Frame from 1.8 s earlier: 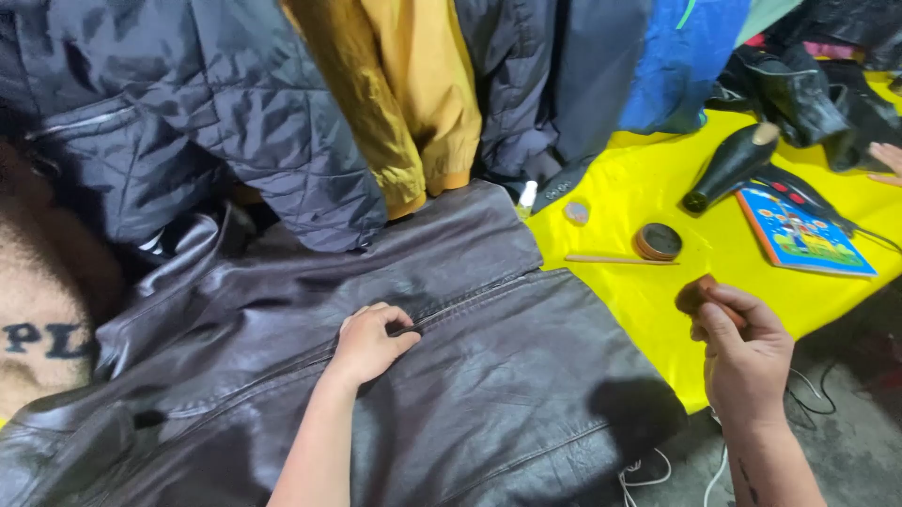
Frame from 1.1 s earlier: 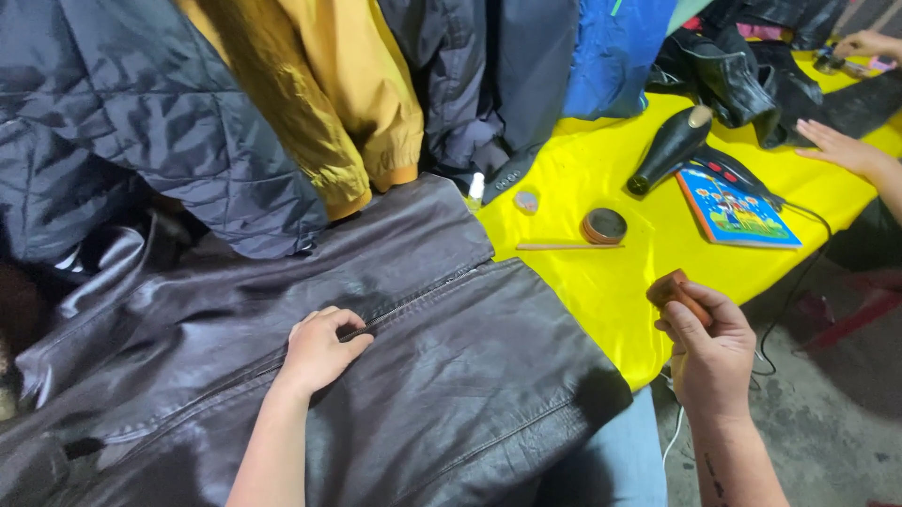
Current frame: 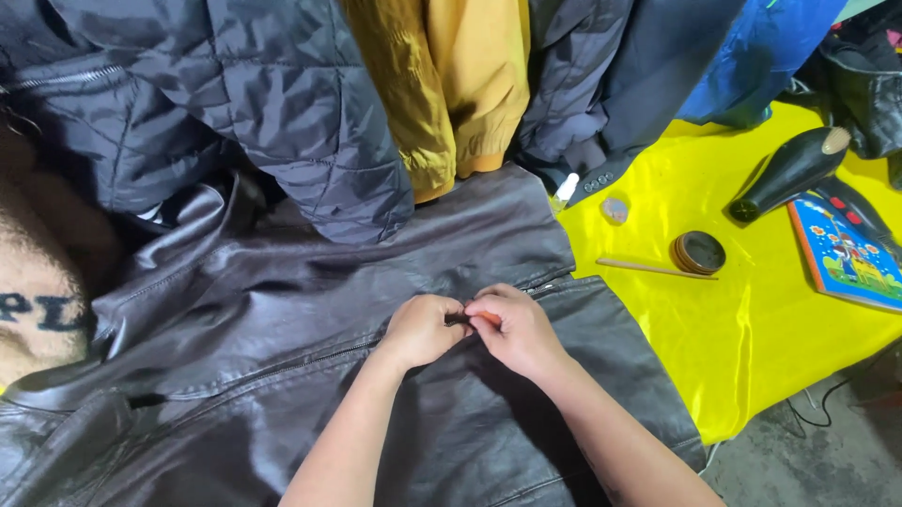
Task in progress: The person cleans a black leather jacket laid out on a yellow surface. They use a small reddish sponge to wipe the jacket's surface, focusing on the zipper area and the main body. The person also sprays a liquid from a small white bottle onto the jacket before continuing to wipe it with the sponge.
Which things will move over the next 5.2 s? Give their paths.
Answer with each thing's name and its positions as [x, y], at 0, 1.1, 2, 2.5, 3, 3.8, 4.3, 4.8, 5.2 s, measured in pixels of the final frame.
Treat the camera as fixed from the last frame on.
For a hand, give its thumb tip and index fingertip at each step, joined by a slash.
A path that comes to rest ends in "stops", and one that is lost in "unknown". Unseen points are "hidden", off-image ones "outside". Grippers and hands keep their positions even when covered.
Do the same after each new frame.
small reddish sponge: [483, 318] [487, 309] [522, 297] [527, 286] [524, 300] [513, 305] [518, 304] [511, 304] [532, 297]
left hand: [468, 330]/[470, 323] [462, 326]/[468, 316] [462, 327]/[468, 317] [491, 320]/[487, 304] [493, 319]/[494, 312] stops
right hand: [474, 319]/[467, 314] [473, 315]/[471, 302] [507, 303]/[508, 290] [520, 297]/[524, 273] [518, 302]/[513, 296] [500, 308]/[498, 298] [506, 306]/[504, 298] [498, 305]/[498, 299] [528, 302]/[523, 297]

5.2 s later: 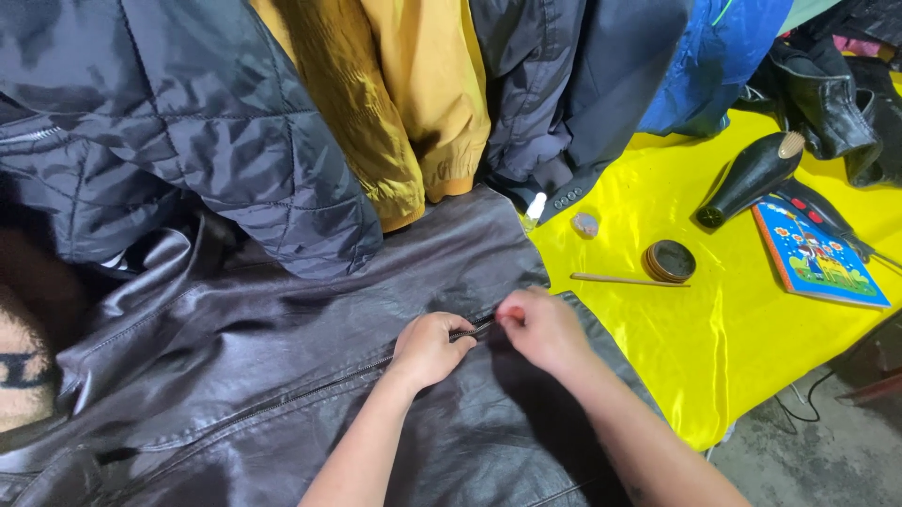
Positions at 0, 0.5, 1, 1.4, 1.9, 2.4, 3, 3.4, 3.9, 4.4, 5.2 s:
small reddish sponge: [509, 314] [670, 255] [687, 250] [670, 248] [665, 254] [666, 254] [666, 259] [662, 254] [564, 306] [497, 317] [519, 316]
right hand: [505, 320]/[500, 315] [677, 244]/[679, 234] [688, 253]/[680, 245] [672, 245]/[670, 242] [673, 256]/[664, 263] [676, 255]/[664, 259] [674, 257]/[665, 260] [667, 240]/[656, 237] [567, 318]/[569, 282] [497, 332]/[484, 308] [524, 327]/[513, 315]

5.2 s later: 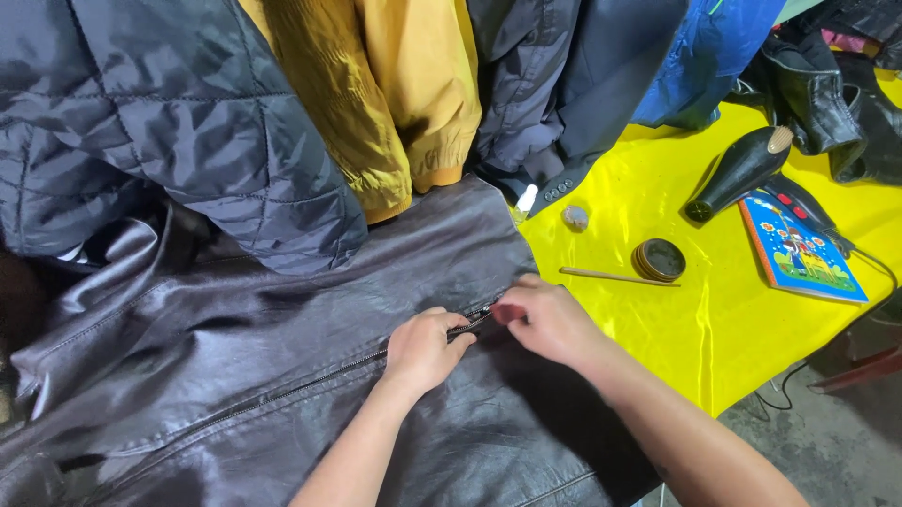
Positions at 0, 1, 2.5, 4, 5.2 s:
small reddish sponge: [506, 311] [488, 324] [437, 346] [453, 334] [446, 339]
left hand: [466, 334]/[467, 326] [466, 337]/[465, 326] [431, 361]/[422, 353] stops
right hand: [511, 322]/[500, 310] [490, 333]/[476, 314] [434, 358]/[425, 344] [447, 340]/[444, 333] [441, 347]/[439, 338]

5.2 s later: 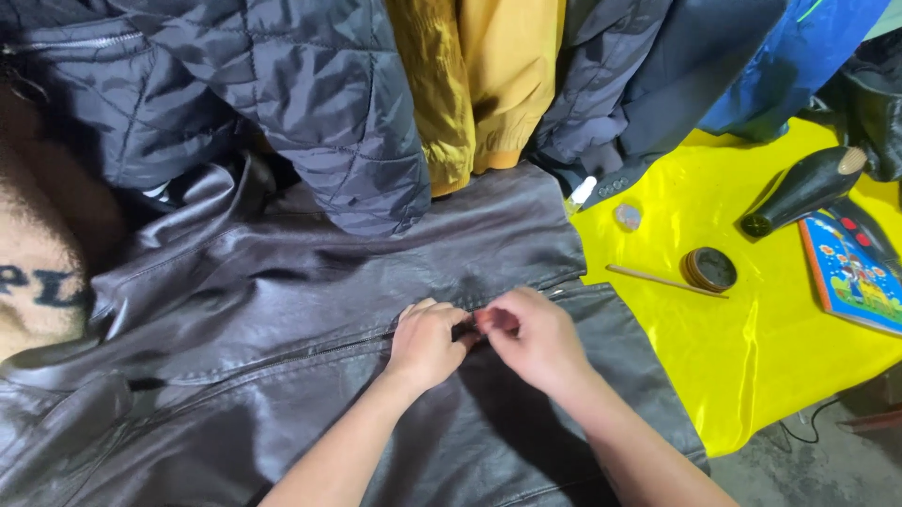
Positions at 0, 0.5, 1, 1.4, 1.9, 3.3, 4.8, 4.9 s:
small reddish sponge: [492, 320] [504, 312] [530, 302] [515, 313] [519, 305] [520, 312] [469, 333] [498, 313]
left hand: [470, 339]/[469, 328] [468, 336]/[470, 327] [472, 338]/[469, 329] [471, 339]/[469, 330] [472, 339]/[469, 333] [436, 348]/[436, 338] stops
right hand: [486, 327]/[486, 317] [500, 320]/[499, 310] [529, 307]/[529, 301] [508, 318]/[510, 312] [513, 312]/[513, 304] [516, 320]/[514, 307] [465, 340]/[461, 330] [493, 317]/[490, 308]

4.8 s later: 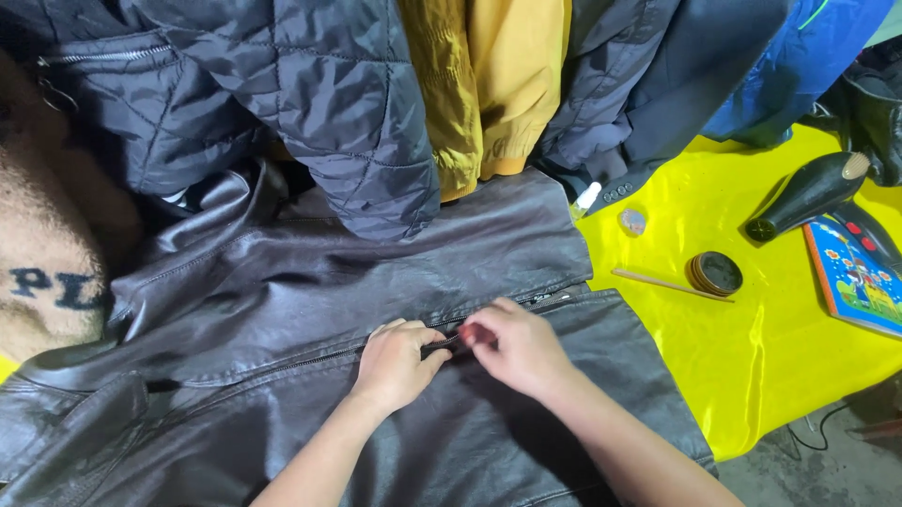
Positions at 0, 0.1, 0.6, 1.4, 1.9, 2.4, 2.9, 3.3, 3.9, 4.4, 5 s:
small reddish sponge: [476, 334] [505, 314] [584, 283] [670, 280] stops
small white spray bottle: [585, 200] [585, 200] [585, 200] [585, 200] [577, 196] [575, 344] [525, 401] [446, 461] [320, 473] [640, 344] [752, 368]
left hand: [441, 352]/[443, 344] [443, 350]/[445, 339] [402, 335]/[403, 335] [215, 426]/[206, 407] [251, 469]/[241, 457] [263, 440]/[261, 440] [197, 467]/[201, 472] outside outside outside outside
right hand: [472, 341]/[468, 331] [500, 318]/[497, 310] [585, 293]/[613, 253] [611, 247]/[638, 226] [569, 200]/[583, 191] [589, 351]/[542, 346] [510, 444]/[498, 385] [441, 482]/[417, 433] [312, 478]/[286, 457] [618, 344]/[624, 305] [717, 373]/[727, 339]

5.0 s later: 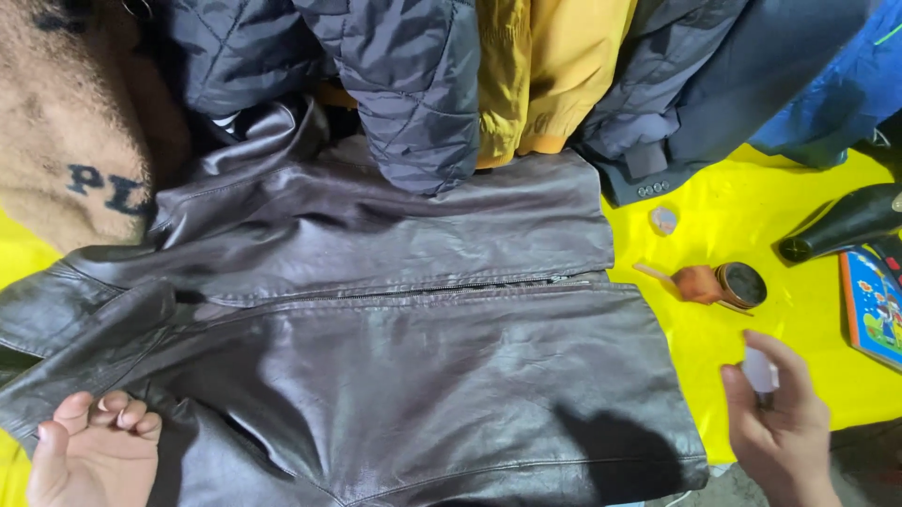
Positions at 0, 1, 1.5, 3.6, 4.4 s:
small reddish sponge: [698, 284] [698, 284] [698, 284] [709, 280] [630, 275]
small white spray bottle: [761, 375] [491, 346] [548, 305] [696, 183] [696, 183]
left hand: [47, 426]/[76, 399] [55, 429]/[87, 403] [69, 420]/[91, 402] [55, 309]/[54, 329] [256, 438]/[234, 445]
right hand: [723, 377]/[741, 345] [475, 349]/[467, 327] [528, 321]/[534, 272] [698, 261]/[713, 256] [640, 273]/[632, 261]

